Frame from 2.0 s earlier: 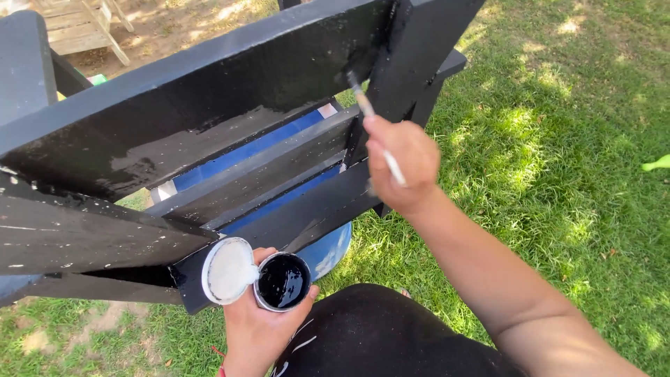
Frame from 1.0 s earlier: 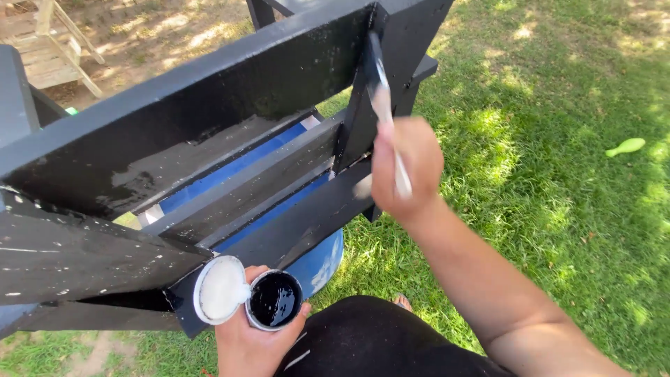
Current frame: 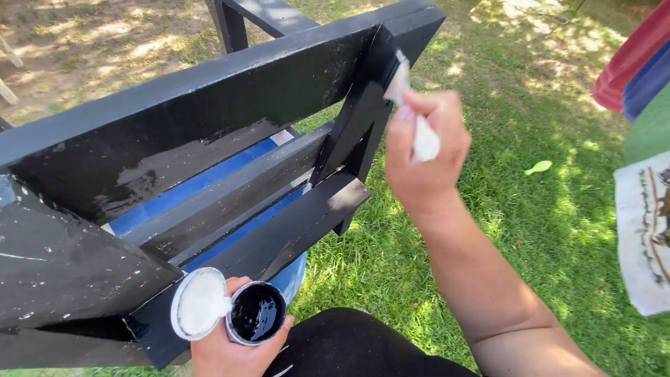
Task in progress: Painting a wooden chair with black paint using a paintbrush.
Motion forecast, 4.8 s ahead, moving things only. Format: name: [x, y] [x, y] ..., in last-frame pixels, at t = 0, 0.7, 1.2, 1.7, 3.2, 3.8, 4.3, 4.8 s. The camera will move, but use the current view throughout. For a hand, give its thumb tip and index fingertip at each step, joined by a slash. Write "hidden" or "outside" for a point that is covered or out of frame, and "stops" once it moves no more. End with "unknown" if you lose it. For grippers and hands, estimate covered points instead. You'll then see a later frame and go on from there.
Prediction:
paintbrush with pale wooden handle: [404, 96] [364, 116] [375, 100] [391, 73] [358, 136] [349, 150] [374, 134] [370, 103]
small black paint jar with white flip lid: [254, 312] [248, 346] [230, 364] [238, 368] [259, 315] [254, 323] [245, 334] [242, 335]
left hand: [291, 320]/[250, 283] [277, 358]/[249, 317] outside/[235, 329] outside/[242, 329] [299, 317]/[258, 287] [300, 317]/[250, 292] [295, 325]/[241, 303] [292, 327]/[239, 302]
right hand: [401, 110]/[400, 108] [366, 124]/[367, 125] [375, 97]/[370, 104] [396, 84]/[402, 84] [365, 160]/[362, 149] [351, 164]/[351, 159] [374, 153]/[373, 147] [375, 119]/[371, 114]

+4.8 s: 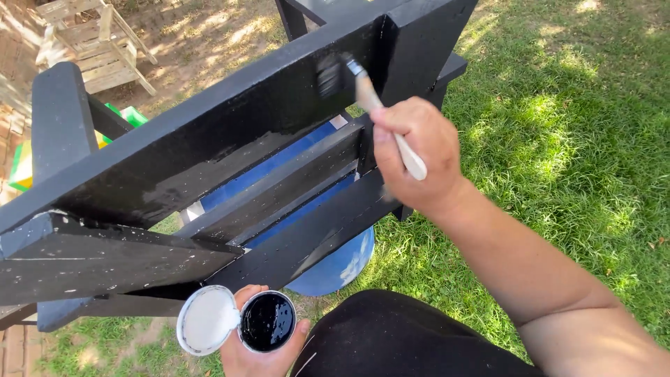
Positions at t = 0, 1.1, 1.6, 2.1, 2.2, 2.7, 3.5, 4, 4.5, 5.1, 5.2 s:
paintbrush with pale wooden handle: [374, 109] [439, 97] [438, 85] [383, 289] [359, 311] [298, 305] [256, 200] [249, 197] [298, 186] [318, 188] [229, 217]
small black paint jar with white flip lid: [265, 322] [267, 314] [269, 320] [261, 304] [262, 306] [261, 314] [238, 318] [220, 329] [211, 332] [201, 339] [199, 339]
left hand: [310, 321]/[267, 291] [311, 317]/[267, 287] [307, 322]/[265, 292] [271, 294]/[234, 277] [266, 298]/[238, 275] [252, 302]/[233, 285] [268, 315]/[223, 296] [254, 327]/[207, 304] [249, 331]/[203, 306] [237, 340]/[196, 309] [235, 340]/[194, 309]
right hand: [380, 127]/[377, 120] [451, 122]/[447, 102] [462, 98]/[444, 92] [439, 326]/[394, 281] [392, 342]/[353, 305] [307, 324]/[294, 297] [274, 220]/[264, 210] [266, 215]/[255, 206] [307, 218]/[297, 205] [325, 218]/[313, 206] [256, 243]/[243, 232]

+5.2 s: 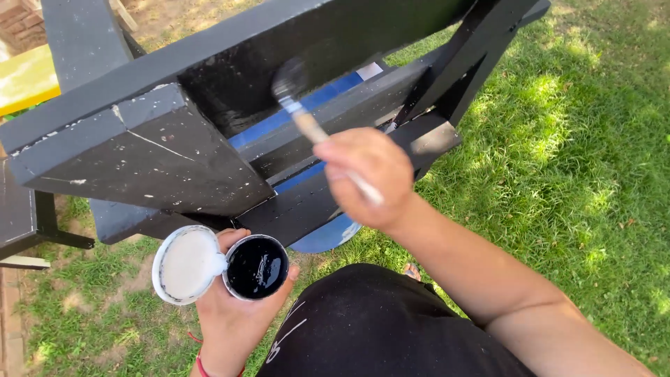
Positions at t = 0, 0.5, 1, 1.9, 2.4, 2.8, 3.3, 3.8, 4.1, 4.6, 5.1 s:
paintbrush with pale wooden handle: [318, 136] [470, 86] [378, 116] [461, 97] [444, 92] [441, 95] [375, 120] [351, 130] [389, 129] [310, 142] [380, 125]
small black paint jar with white flip lid: [254, 267] [243, 273] [233, 275] [228, 272] [229, 267] [229, 270] [230, 280] [233, 287] [227, 288] [227, 288] [215, 304]
left hand: [290, 270]/[247, 238] [282, 278]/[241, 241] [277, 279]/[235, 243] [275, 275]/[231, 238] [278, 272]/[232, 237] [278, 272]/[232, 239] [273, 281]/[231, 247] [275, 286]/[231, 249] [271, 286]/[225, 250] [270, 290]/[226, 253] [259, 299]/[211, 264]
right hand: [344, 167]/[332, 154] [466, 111]/[470, 91] [387, 142]/[375, 133] [457, 119]/[464, 109] [447, 110]/[452, 108] [441, 113]/[447, 110] [375, 150]/[378, 141] [357, 158]/[363, 146] [378, 163]/[392, 155] [326, 165]/[315, 162] [377, 147]/[380, 153]

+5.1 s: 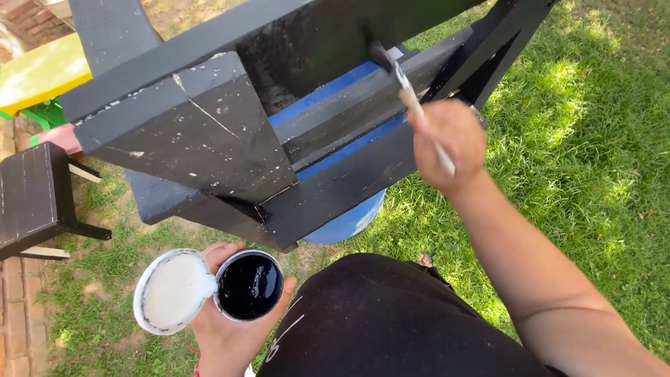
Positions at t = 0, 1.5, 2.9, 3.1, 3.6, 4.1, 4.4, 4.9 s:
paintbrush with pale wooden handle: [412, 105] [373, 102] [378, 108] [385, 128] [395, 142] [326, 134] [349, 113] [327, 133]
small black paint jar with white flip lid: [247, 285] [252, 274] [252, 287] [255, 288] [258, 288] [263, 293] [263, 292] [270, 295]
left hand: [290, 281]/[243, 246] [291, 271]/[244, 234] [294, 284]/[244, 246] [297, 283]/[248, 246] [300, 285]/[253, 248] [303, 288]/[254, 253] [304, 289]/[254, 255] [308, 289]/[259, 256]
right hand: [408, 127]/[413, 133] [377, 113]/[367, 105] [396, 118]/[394, 111] [400, 128]/[399, 125] [417, 161]/[413, 146] [335, 153]/[327, 144] [354, 134]/[347, 126] [341, 149]/[331, 145]

